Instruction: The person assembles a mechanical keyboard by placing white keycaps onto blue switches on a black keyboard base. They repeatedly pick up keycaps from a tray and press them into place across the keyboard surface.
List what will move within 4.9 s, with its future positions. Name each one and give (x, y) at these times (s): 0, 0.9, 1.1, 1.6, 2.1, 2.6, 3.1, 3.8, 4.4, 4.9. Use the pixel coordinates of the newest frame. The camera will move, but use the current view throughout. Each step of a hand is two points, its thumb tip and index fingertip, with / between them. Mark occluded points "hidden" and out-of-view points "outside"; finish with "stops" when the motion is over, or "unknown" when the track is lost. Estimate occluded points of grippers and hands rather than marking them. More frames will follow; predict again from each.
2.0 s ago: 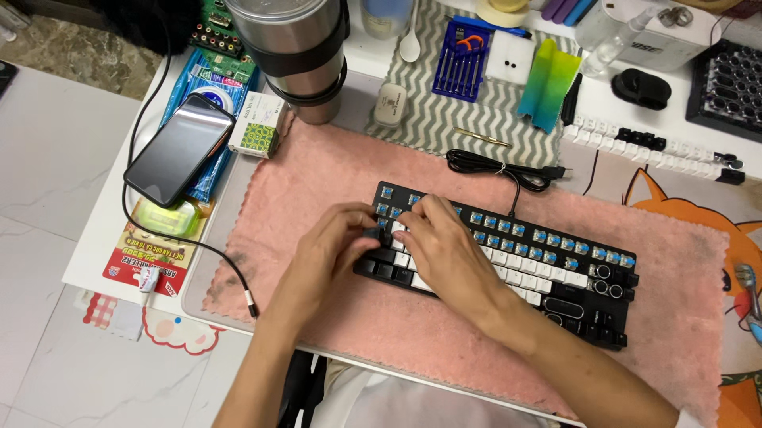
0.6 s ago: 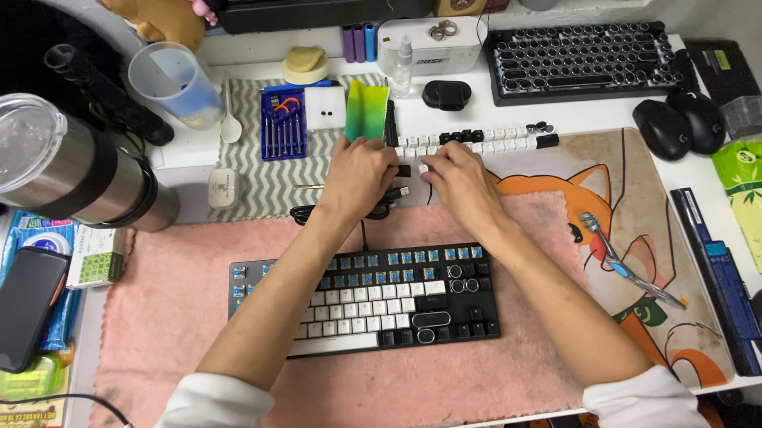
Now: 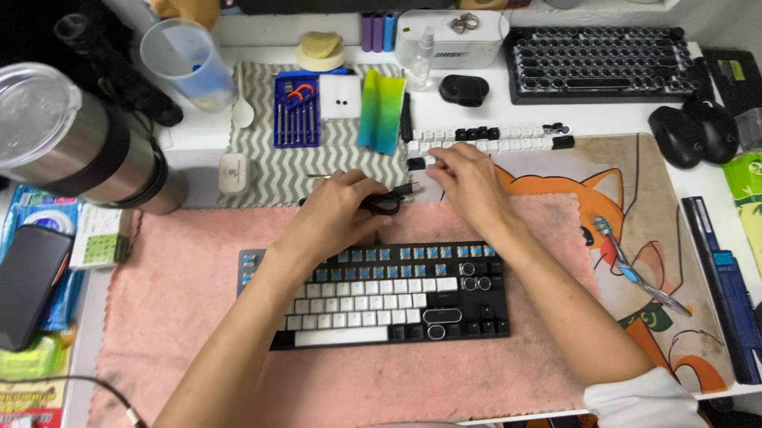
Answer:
white keycap: hidden (268, 299) (274, 295) (264, 306) (387, 221) (447, 161) (444, 162) stops
white keycap: hidden (294, 292) (297, 290) (295, 292) (456, 192) (473, 166) (452, 161) stops
left hand: (386, 219)/(383, 192) (268, 320)/(261, 297) (268, 313)/(266, 298) (266, 319)/(266, 301) (387, 229)/(389, 213) (450, 171)/(448, 159) (415, 172)/(417, 157) (258, 254)/(258, 251) (262, 248)/(260, 247) (281, 303)/(279, 282)
right hand: (433, 174)/(429, 156) (294, 306)/(287, 288) (290, 305)/(283, 291) (288, 302)/(286, 289) (459, 207)/(459, 194) (478, 176)/(476, 154) (460, 173)/(459, 145) (300, 306)/(299, 289) (301, 298)/(301, 291) (299, 306)/(304, 281)

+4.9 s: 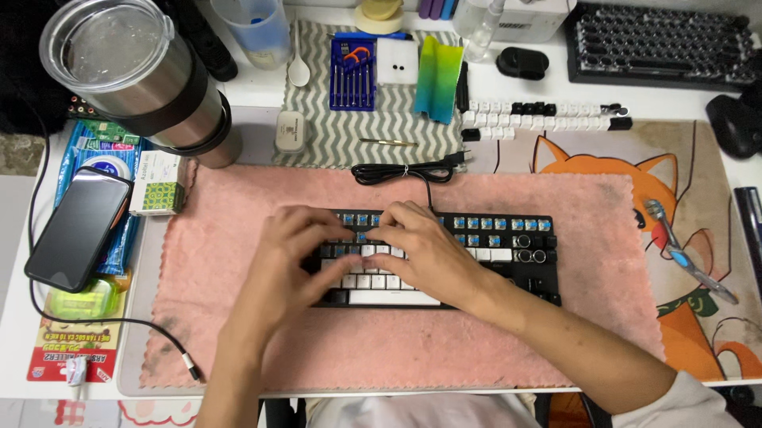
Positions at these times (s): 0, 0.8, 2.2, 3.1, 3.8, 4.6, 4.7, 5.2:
white keycap: hidden (368, 251) (528, 137) hidden (517, 136) stops
white keycap: (368, 250) (385, 253) (541, 154) hidden (528, 136) stops
white keycap: hidden hidden hidden hidden (392, 254) (453, 208) (499, 180) (549, 141)
white keycap: hidden hidden hidden hidden (406, 260) (532, 189) (572, 164) (578, 142)
left hand: (354, 254)/(352, 233) (370, 263)/(371, 251) (533, 145)/(534, 133) (487, 158)/(492, 140) (395, 265)/(393, 254) (466, 218)/(465, 197) (514, 190)/(514, 172) (562, 147)/(560, 133)
right hand: (365, 260)/(368, 237) (388, 261)/(387, 255) (550, 160)/(548, 147) (543, 154)/(543, 153) (412, 269)/(406, 251) (529, 201)/(521, 193) (569, 173)/(562, 166) (575, 152)/(582, 126)

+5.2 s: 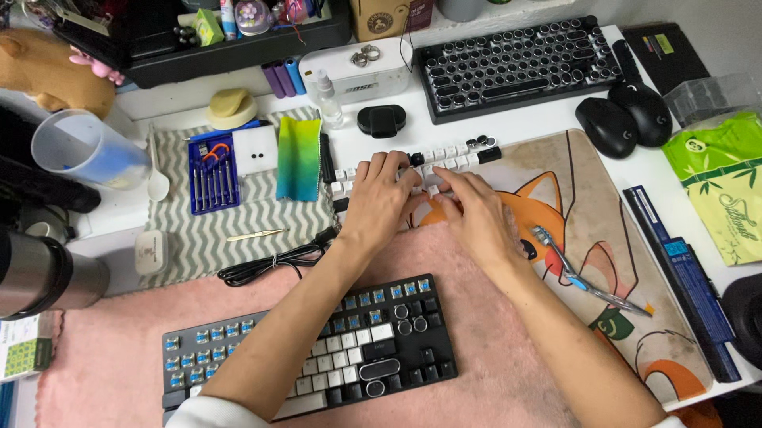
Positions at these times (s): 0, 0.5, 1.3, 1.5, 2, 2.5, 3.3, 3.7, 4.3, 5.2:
white keycap: (433, 189) (418, 190) (421, 184) stops
left hand: (421, 197)/(412, 185) (406, 198)/(402, 188) (391, 204)/(383, 169) (396, 202)/(381, 154) (322, 247)/(315, 216) (188, 361)/(187, 349) (142, 406)/(143, 391) (176, 398)/(180, 383) (205, 396)/(208, 382) (270, 377)/(272, 361)
right hand: (438, 197)/(435, 172) (426, 203)/(420, 180) (413, 197)/(421, 174) (418, 196)/(419, 174) (420, 190)/(421, 177) (386, 226)/(377, 219) (331, 231)/(325, 219) (355, 228)/(349, 214) (394, 221)/(389, 202) (315, 346)/(306, 332)

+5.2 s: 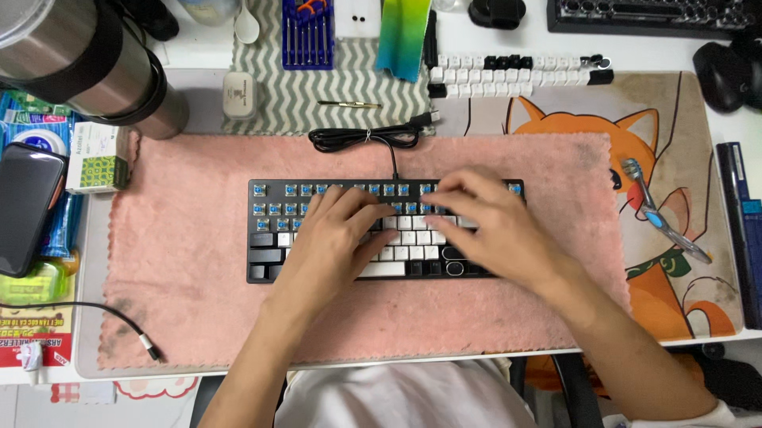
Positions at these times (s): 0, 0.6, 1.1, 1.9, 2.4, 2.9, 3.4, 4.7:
white keycap: (389, 222) (393, 222) (499, 164) (540, 94) stops
white keycap: (404, 222) (408, 222) (554, 124) (560, 101) (555, 91) stops
white keycap: (419, 222) (419, 222) (419, 222) (419, 222) (419, 222) (419, 222) (420, 225) (564, 115)
white keycap: (437, 223) (437, 223) (437, 223) (437, 223) (437, 223) (437, 223) (437, 223) (587, 117)
left hand: (384, 232)/(392, 216) (393, 230)/(393, 223) (501, 169)/(500, 154) (499, 114)/(517, 83) (302, 177)/(294, 152) (381, 225)/(380, 204) (419, 236)/(423, 213) (565, 124)/(564, 113)
right hand: (434, 212)/(429, 195) (410, 228)/(406, 223) (556, 134)/(559, 122) (551, 109)/(566, 85) (550, 97)/(562, 82) (553, 102)/(558, 88) (465, 214)/(462, 203) (596, 127)/(596, 107)

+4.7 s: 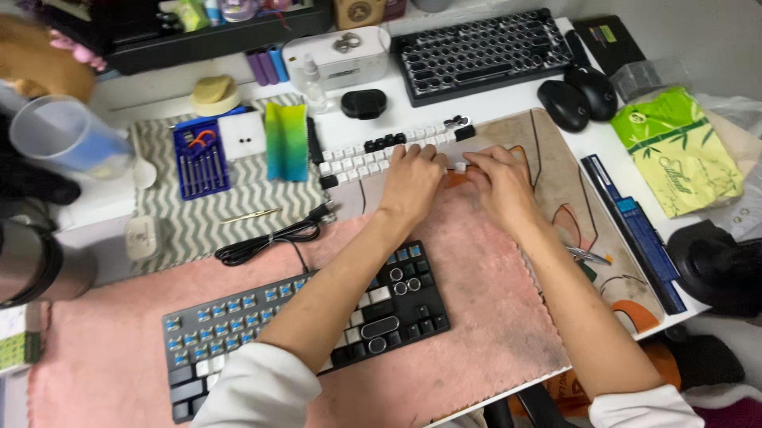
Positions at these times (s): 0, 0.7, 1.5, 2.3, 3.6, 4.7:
white keycap: (445, 168) (442, 161) (437, 152) stops
white keycap: (461, 166) (452, 157) (447, 148) stops
white keycap: (365, 298) (365, 298) (365, 298) (365, 298) (360, 304) (464, 155)
wide white keycap: (380, 295) (380, 295) (380, 295) (378, 296) hidden (480, 156)
left hand: (445, 177)/(441, 168) (269, 267)/(254, 242) (234, 335)/(223, 311) (344, 335)/(334, 306) (343, 332)/(333, 309) (346, 327)/(340, 305)
right hand: (468, 174)/(463, 158) (442, 164)/(447, 148) (437, 157)/(447, 144) (358, 318)/(346, 293) (361, 305)/(357, 303) (459, 163)/(477, 148)

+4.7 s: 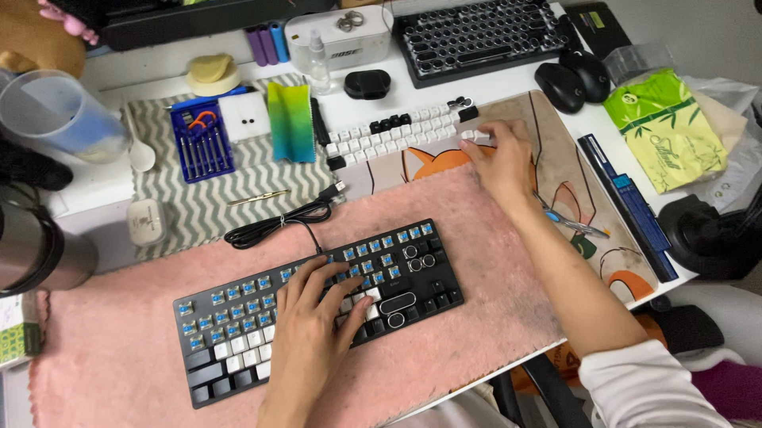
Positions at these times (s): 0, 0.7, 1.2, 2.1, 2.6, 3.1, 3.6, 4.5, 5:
white keycap: (467, 134) (459, 127) (454, 130) (444, 137) (444, 137) (444, 137) hidden hidden hidden
wide white keycap: (481, 136) (470, 125) stops
wide black keycap: (199, 358) (199, 358) (199, 358) (185, 367) (186, 365) (207, 317) (352, 175) (341, 177) (338, 175)
white keycap: (223, 351) (223, 351) (223, 351) (223, 351) (219, 350) (234, 302) (379, 174) (358, 173) (358, 171)
coiled black USB cable: (281, 222) (281, 222) (281, 222) (281, 222) (281, 222) (281, 222) (281, 222) (298, 205) (267, 235)
left hand: (368, 301)/(360, 280) (366, 299)/(360, 282) (364, 301)/(355, 281) (180, 382)/(181, 350) (189, 382)/(188, 366) (203, 326)/(196, 310) (361, 180)/(351, 170) (293, 179)/(286, 180) (155, 315)/(157, 305)
right hand: (463, 142)/(480, 127) (457, 134)/(469, 118) (461, 140)/(473, 125) (238, 367)/(232, 348) (213, 370)/(216, 363) (235, 321)/(237, 312) (382, 181)/(377, 168) (351, 183)/(347, 171) (341, 184)/(339, 168)

